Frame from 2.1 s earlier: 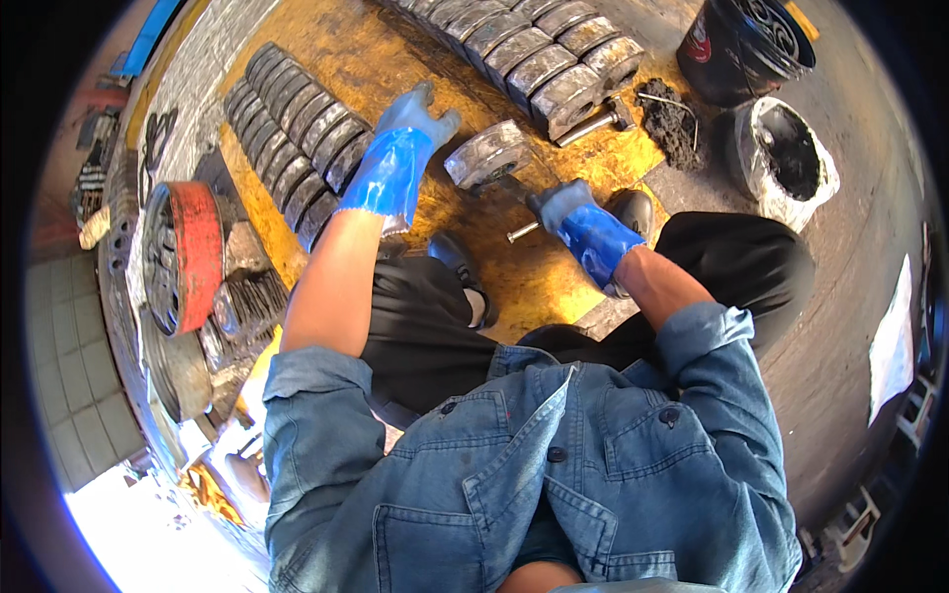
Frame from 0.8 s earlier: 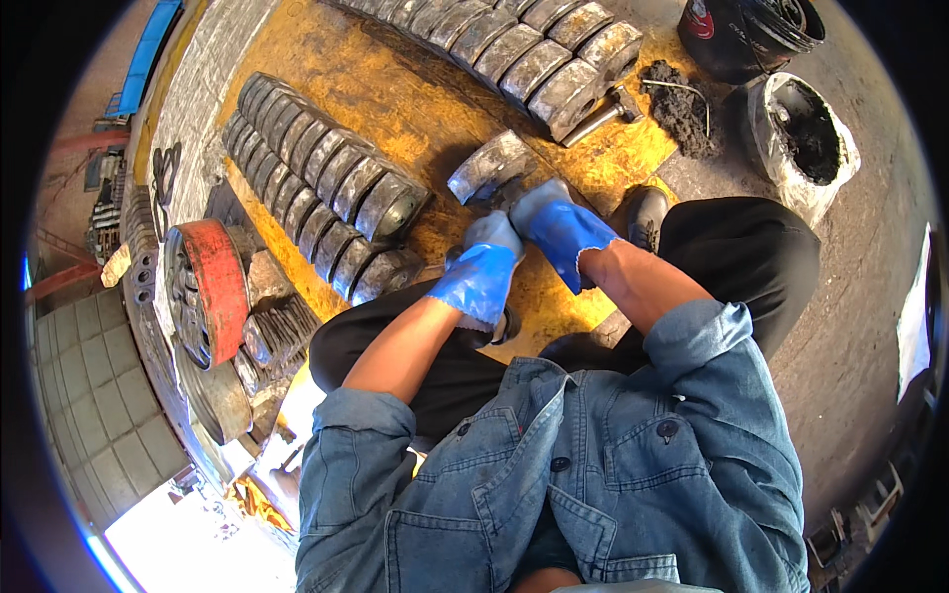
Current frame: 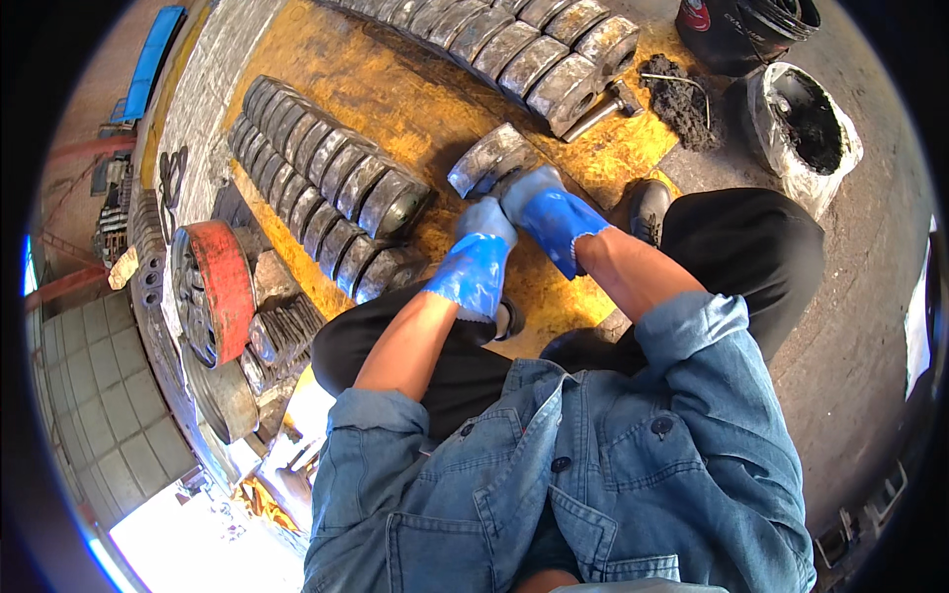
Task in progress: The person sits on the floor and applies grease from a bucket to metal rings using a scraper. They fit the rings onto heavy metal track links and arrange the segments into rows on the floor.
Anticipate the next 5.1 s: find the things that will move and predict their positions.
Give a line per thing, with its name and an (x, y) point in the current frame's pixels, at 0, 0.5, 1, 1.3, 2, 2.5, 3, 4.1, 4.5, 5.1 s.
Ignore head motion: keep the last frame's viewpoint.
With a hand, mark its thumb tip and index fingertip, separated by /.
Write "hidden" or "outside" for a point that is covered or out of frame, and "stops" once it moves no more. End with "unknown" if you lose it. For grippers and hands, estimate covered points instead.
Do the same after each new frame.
metal scraper with cross-bolt handle: (504, 188) (523, 201) (518, 197) (507, 194) (507, 193) (512, 189) (513, 188) (528, 186) (525, 185) (521, 188)
metal hammer: (609, 107) (609, 107) (609, 107) (614, 100) (634, 127) (623, 120) (637, 129) (603, 181) (586, 202) (596, 198)
left hand: (500, 226)/(493, 216) (526, 247)/(521, 236) (520, 231)/(518, 219) (514, 220)/(511, 191) (505, 208)/(507, 186) (500, 204)/(506, 192) (510, 189)/(512, 191) (522, 196)/(525, 197) (519, 200)/(523, 197) (523, 208)/(525, 202)
right hand: (503, 199)/(507, 195) (530, 221)/(536, 219) (528, 209)/(531, 205) (562, 119)/(559, 125) (609, 105)/(610, 117) (599, 121)/(590, 121) (618, 134)/(616, 139) (566, 228)/(571, 225) (556, 247)/(564, 253) (575, 227)/(575, 221)

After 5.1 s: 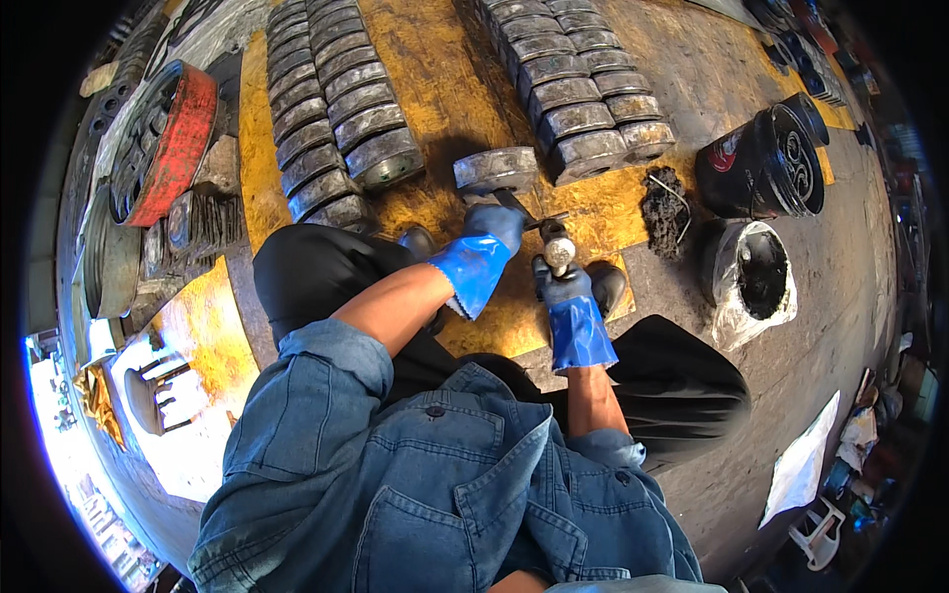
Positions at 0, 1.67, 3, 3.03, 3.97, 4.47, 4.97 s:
metal hammer: (558, 249) (563, 257) (542, 259) (546, 263) (540, 259) (530, 256) (565, 244)

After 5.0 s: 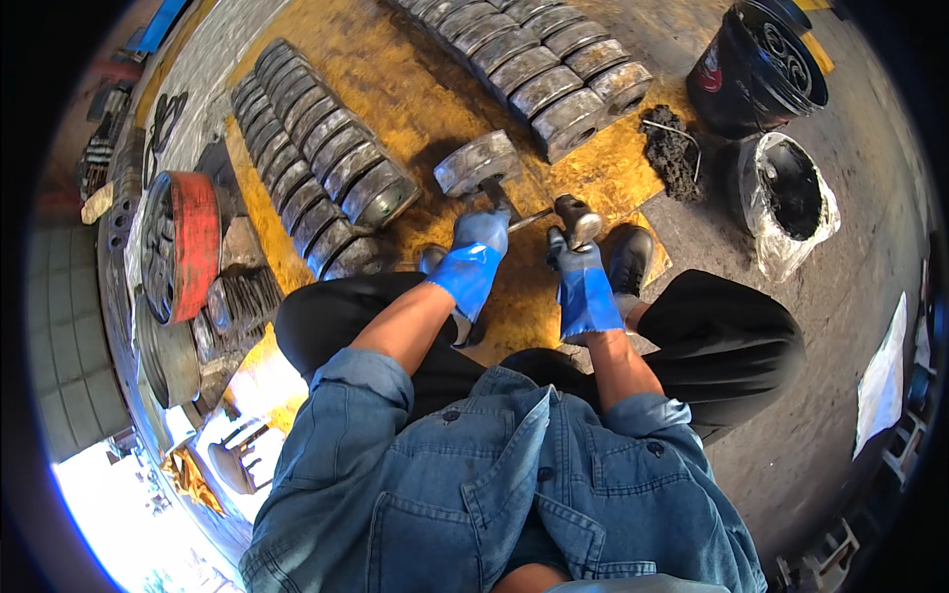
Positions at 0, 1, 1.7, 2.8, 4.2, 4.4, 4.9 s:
metal scraper with cross-bolt handle: (503, 202) (502, 199) (522, 224) (509, 218) (631, 79) (568, 66) (547, 91)
metal hammer: (575, 221) (619, 140) stops
left hand: (499, 222)/(500, 221) (501, 222)/(501, 222) (433, 149)/(431, 134) (455, 144)/(456, 145) (436, 60)/(458, 46) (440, 62)/(467, 49) (441, 54)/(462, 46)
right hand: (560, 230)/(559, 233) (533, 222)/(526, 197) (528, 223)/(522, 206) (524, 225)/(513, 206) (651, 101)/(612, 91) (624, 91)/(578, 87) (588, 120)/(560, 109)

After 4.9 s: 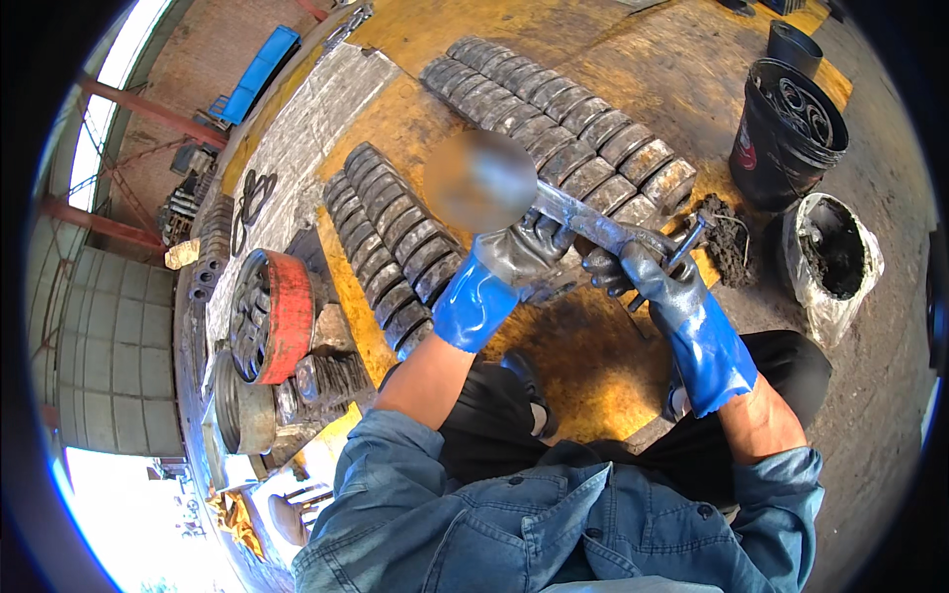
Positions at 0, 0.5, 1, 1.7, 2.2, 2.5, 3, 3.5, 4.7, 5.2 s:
metal scraper with cross-bolt handle: (596, 225) (574, 234) (575, 231) (567, 235) (582, 211) (591, 233) (587, 237) (613, 208) (593, 250) (587, 257)
thin metal ring: hidden (493, 208) (493, 204) (485, 212) (463, 208) (452, 211) (463, 225) (474, 220) (524, 228) (537, 245)
left hand: (514, 191)/(530, 182) (493, 185)/(516, 175) (505, 199)/(506, 195) (499, 213)/(499, 201) (480, 174)/(497, 167) (464, 185)/(480, 167) (458, 189)/(486, 177) (486, 189)/(512, 172) (513, 229)/(501, 223) (524, 246)/(512, 230)
right hand: (628, 248)/(608, 237) (616, 259)/(593, 256) (613, 269)/(592, 273) (619, 265)/(592, 274) (654, 253)/(625, 258) (669, 249)/(637, 262) (665, 244)/(634, 266) (673, 249)/(650, 244) (663, 296)/(638, 256) (665, 294)/(631, 263)

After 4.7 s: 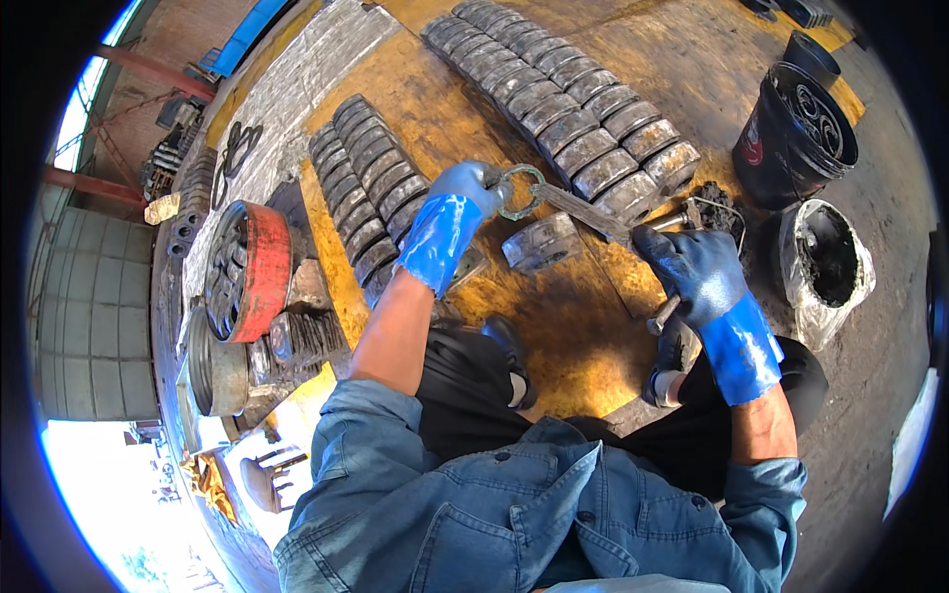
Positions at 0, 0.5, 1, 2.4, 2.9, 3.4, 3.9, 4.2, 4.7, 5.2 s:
metal scraper with cross-bolt handle: (596, 219) (588, 226) (591, 223) (601, 185) (616, 178) (613, 189) (598, 202) (596, 207) (616, 190) (609, 201)
thin metal ring: (517, 191) (530, 210) (534, 214) (525, 132) (532, 128) (529, 129) (524, 138) (522, 142) (537, 146) (512, 124)
left hand: (506, 191)/(493, 183) (516, 210)/(504, 192) (524, 212)/(509, 198) (520, 150)/(516, 139) (520, 149)/(518, 135) (509, 148)/(507, 133) (500, 158)/(490, 149) (510, 157)/(507, 145) (517, 165)/(526, 150) (498, 151)/(510, 134)
right hand: (665, 275)/(645, 230) (666, 273)/(636, 237) (667, 271)/(635, 229) (625, 231)/(615, 231) (654, 217)/(641, 224) (668, 215)/(644, 218) (676, 216)/(645, 225) (673, 222)/(646, 230) (684, 216)/(661, 235) (676, 215)/(658, 223)

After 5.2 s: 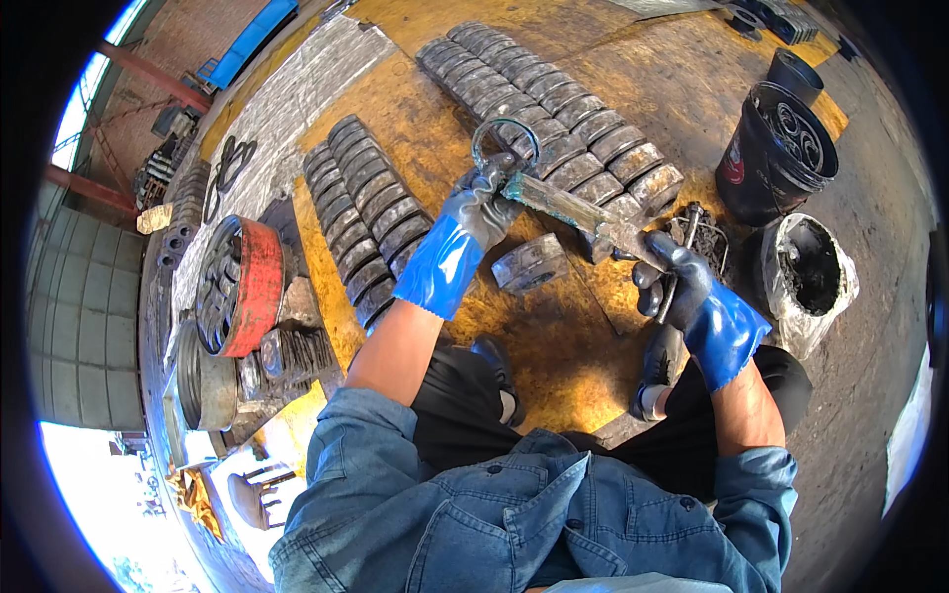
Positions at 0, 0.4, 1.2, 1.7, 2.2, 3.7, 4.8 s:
metal scraper with cross-bolt handle: (596, 221) (612, 208) (612, 204) (618, 204) (607, 227) (603, 225) (601, 215)
thin metal ring: (506, 148) (526, 173) (507, 153) (521, 171) (527, 216) (545, 227) (540, 217)
left hand: (492, 174)/(503, 158) (503, 192)/(510, 179) (474, 172)/(493, 158) (506, 183)/(511, 175) (504, 220)/(508, 209) (530, 230)/(523, 217) (526, 217)/(520, 216)
right hand: (659, 233)/(642, 241) (677, 216)/(667, 227) (672, 219)/(657, 226) (677, 218)/(660, 227) (671, 225)/(650, 245) (648, 234)/(626, 246) (657, 231)/(633, 243)

